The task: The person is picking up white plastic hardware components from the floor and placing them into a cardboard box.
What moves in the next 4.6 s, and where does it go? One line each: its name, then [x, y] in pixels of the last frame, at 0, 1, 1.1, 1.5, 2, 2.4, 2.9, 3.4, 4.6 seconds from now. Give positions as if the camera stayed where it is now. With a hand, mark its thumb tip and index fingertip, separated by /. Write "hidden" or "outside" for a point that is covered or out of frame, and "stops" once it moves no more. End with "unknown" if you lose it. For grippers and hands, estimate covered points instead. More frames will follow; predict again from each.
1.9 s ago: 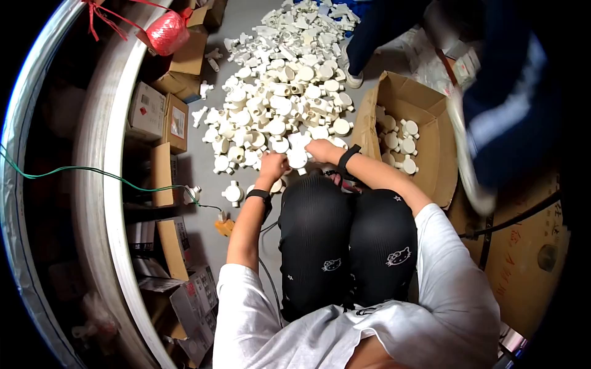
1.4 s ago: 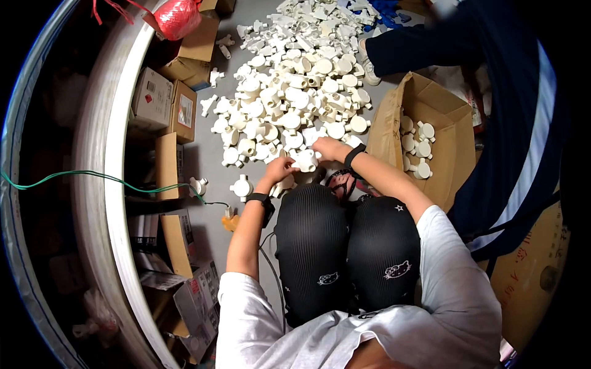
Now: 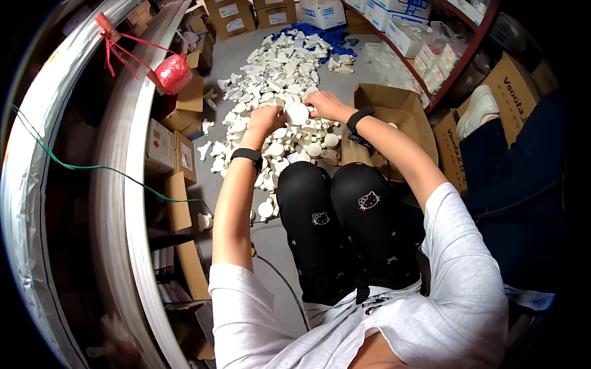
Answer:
white round plastic junction box: [296, 113] [336, 104] [345, 102] [389, 105] [389, 127] [392, 137] [394, 184] [397, 184] hidden
left hand: [284, 118]/[279, 112] [325, 107]/[321, 101] [334, 104]/[330, 97] [379, 106]/[375, 102] [386, 129]/[386, 117] [385, 125]/[385, 124] [394, 174]/[396, 168] [392, 180]/[392, 177] [388, 178]/[389, 174]
right hand: [312, 111]/[310, 103] [353, 109]/[351, 102] [362, 108]/[361, 101] [399, 116]/[397, 108] [400, 131]/[397, 124] [397, 136]/[391, 125] [392, 170]/[393, 171] [404, 174]/[404, 174] [401, 174]/[404, 173]

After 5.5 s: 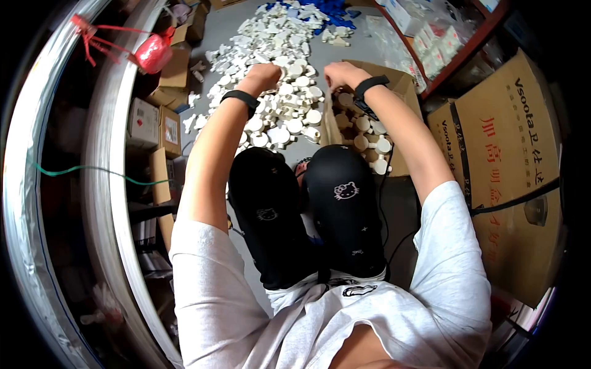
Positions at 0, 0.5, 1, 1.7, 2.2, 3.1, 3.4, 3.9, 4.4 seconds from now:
white round plastic junction box: hidden [263, 158] [263, 158] [258, 152] [254, 93] [371, 97] [370, 102] [361, 104] [362, 103]
left hand: [279, 82]/[278, 78] [229, 144]/[226, 143] [257, 164]/[254, 159] [256, 159]/[256, 155] [243, 104]/[239, 98] [365, 88]/[364, 85] [363, 95]/[362, 95] [355, 97]/[353, 98] [356, 89]/[355, 85]
right hand: [339, 89]/[338, 84] [242, 121]/[241, 119] [273, 148]/[273, 148] [268, 143]/[269, 144] [271, 97]/[271, 93] [385, 90]/[383, 90] [382, 100]/[381, 100] [374, 100]/[373, 101] [378, 95]/[377, 96]

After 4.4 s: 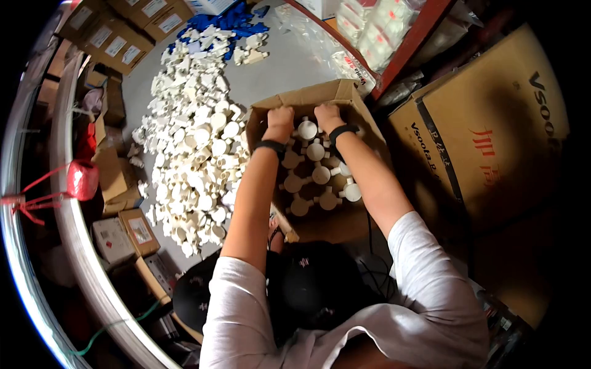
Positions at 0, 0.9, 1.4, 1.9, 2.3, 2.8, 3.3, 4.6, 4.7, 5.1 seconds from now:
white round plastic junction box: hidden [217, 220] [217, 220] [219, 217] [209, 220] [191, 169] [302, 108] [333, 127] [328, 122] [328, 122]
left hand: [291, 125]/[287, 121] [179, 231]/[174, 227] [215, 233]/[211, 230] [217, 235]/[210, 229] [204, 243]/[196, 234] [172, 208]/[161, 205] [294, 129]/[283, 124] [322, 117]/[320, 114] [318, 112]/[315, 112] [197, 133]/[198, 132]
right hand: [321, 119]/[321, 119] [186, 219]/[184, 211] [228, 225]/[228, 222] [226, 218]/[227, 219] [203, 226]/[213, 223] [195, 197]/[208, 198] [324, 111]/[326, 111] [350, 124]/[352, 122] [351, 124]/[350, 123] [278, 113]/[277, 111]

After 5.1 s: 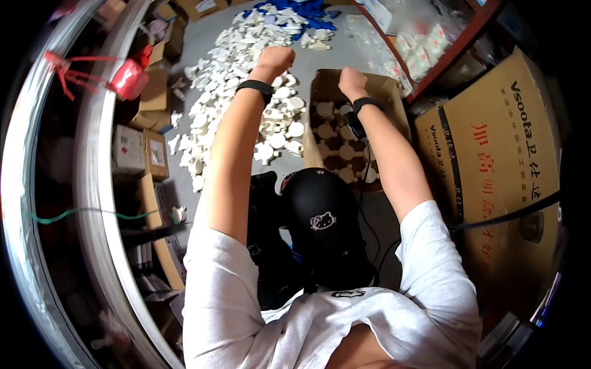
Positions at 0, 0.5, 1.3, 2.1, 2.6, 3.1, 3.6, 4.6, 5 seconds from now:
white round plastic junction box: [267, 152] [267, 152] [267, 157] [257, 92] [351, 100] [341, 123] [328, 131] [332, 128] [332, 128]
left hand: [289, 61]/[289, 61] [232, 139]/[232, 139] [262, 162]/[257, 163] [244, 106]/[237, 100] [344, 99]/[338, 96] [342, 118]/[340, 112] [330, 112]/[330, 111] [317, 71]/[317, 72] [192, 111]/[192, 113]
right hand: [346, 76]/[344, 75] [258, 120]/[257, 120] [273, 152]/[273, 152] [275, 95]/[272, 85] [372, 95]/[371, 92] [353, 116]/[352, 117] [342, 123]/[341, 123] [354, 96]/[352, 95] [286, 85]/[284, 82]

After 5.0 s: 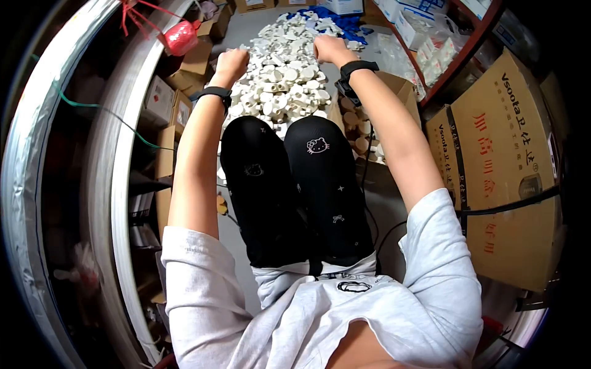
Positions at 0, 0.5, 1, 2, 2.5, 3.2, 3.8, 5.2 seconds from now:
white round plastic junction box: hidden [255, 124] [262, 105] [265, 64] [352, 68] [375, 104] [370, 124] [367, 122]
left hand: [245, 57]/[244, 60] [225, 111]/[225, 110] [264, 117]/[259, 115] [254, 75]/[252, 68] [337, 74]/[334, 66] [368, 102]/[366, 94] [369, 113]/[368, 113] [362, 114]/[362, 115]
right hand: [325, 56]/[323, 53] [270, 93]/[268, 89] [272, 97]/[268, 96] [280, 64]/[279, 56] [362, 72]/[361, 66] [385, 100]/[384, 101] [379, 122]/[378, 122] [375, 121]/[374, 122]

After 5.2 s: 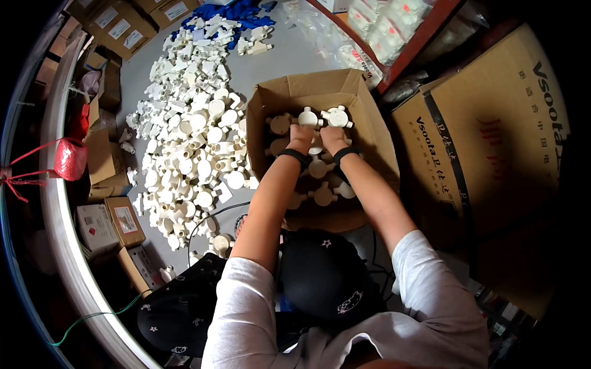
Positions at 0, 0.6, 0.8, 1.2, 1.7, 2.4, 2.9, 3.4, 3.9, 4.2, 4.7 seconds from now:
white round plastic junction box: hidden hidden hidden [204, 201] [204, 201] [190, 204] [160, 188] [270, 123] [310, 127] [325, 126] [348, 140]
left hand: [306, 137]/[306, 136] [235, 126]/[234, 120] [176, 157]/[175, 152] [179, 217]/[178, 213] [190, 208]/[190, 203] [185, 212]/[183, 209] [147, 215]/[146, 206] [249, 142]/[239, 128] [291, 123]/[293, 114] [309, 115]/[308, 114] [343, 126]/[341, 125]
right hand: [326, 136]/[325, 136] [263, 122]/[264, 109] [193, 154]/[196, 143] [175, 209]/[173, 201] [213, 197]/[211, 193] [197, 200]/[198, 193] [178, 180]/[169, 168] [297, 120]/[290, 102] [331, 132]/[333, 123] [344, 121]/[341, 120] [358, 145]/[358, 144]

